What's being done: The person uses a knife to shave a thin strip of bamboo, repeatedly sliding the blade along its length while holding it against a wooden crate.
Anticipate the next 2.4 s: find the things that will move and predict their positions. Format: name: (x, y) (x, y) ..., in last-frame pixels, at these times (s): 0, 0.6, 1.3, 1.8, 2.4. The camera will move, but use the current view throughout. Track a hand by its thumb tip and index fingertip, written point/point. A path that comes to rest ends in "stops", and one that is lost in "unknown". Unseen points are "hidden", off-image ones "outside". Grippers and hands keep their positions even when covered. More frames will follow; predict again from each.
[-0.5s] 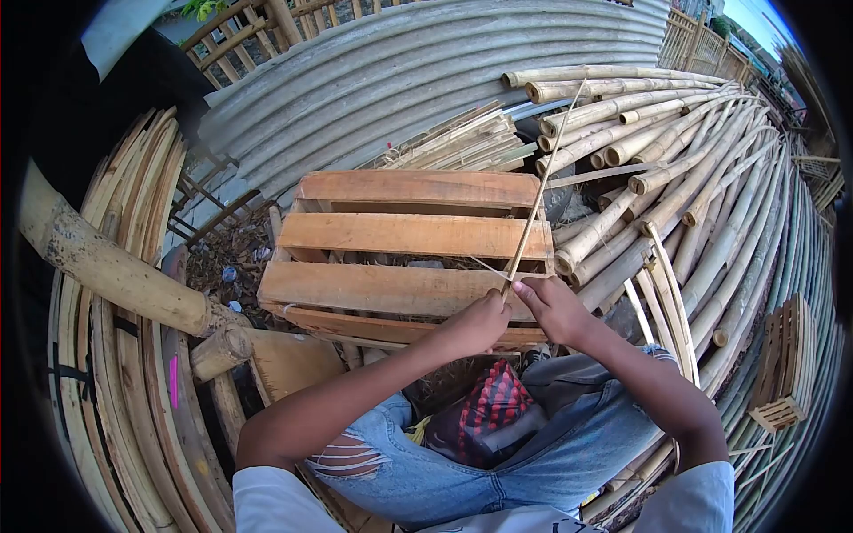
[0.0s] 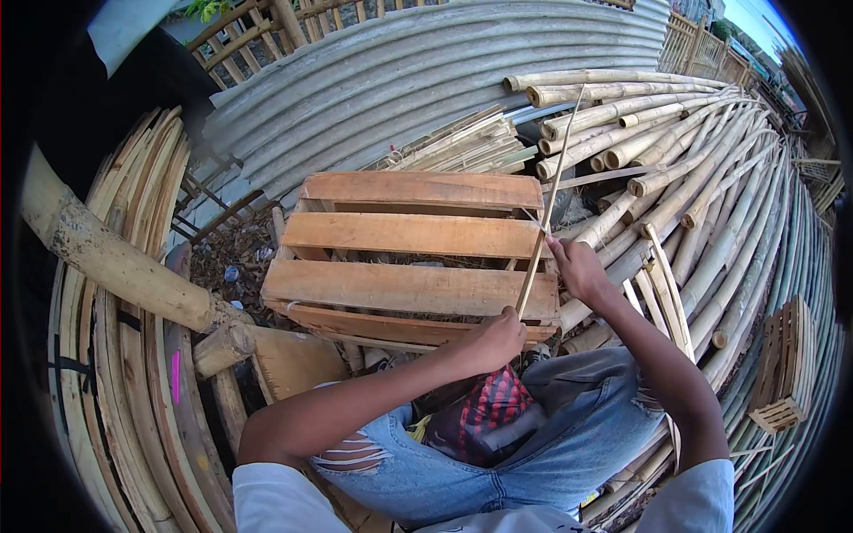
left hand: (520, 324)/(503, 327) (517, 313)/(502, 316) (503, 308)/(488, 311) (507, 315)/(498, 317) (514, 307)/(497, 306)

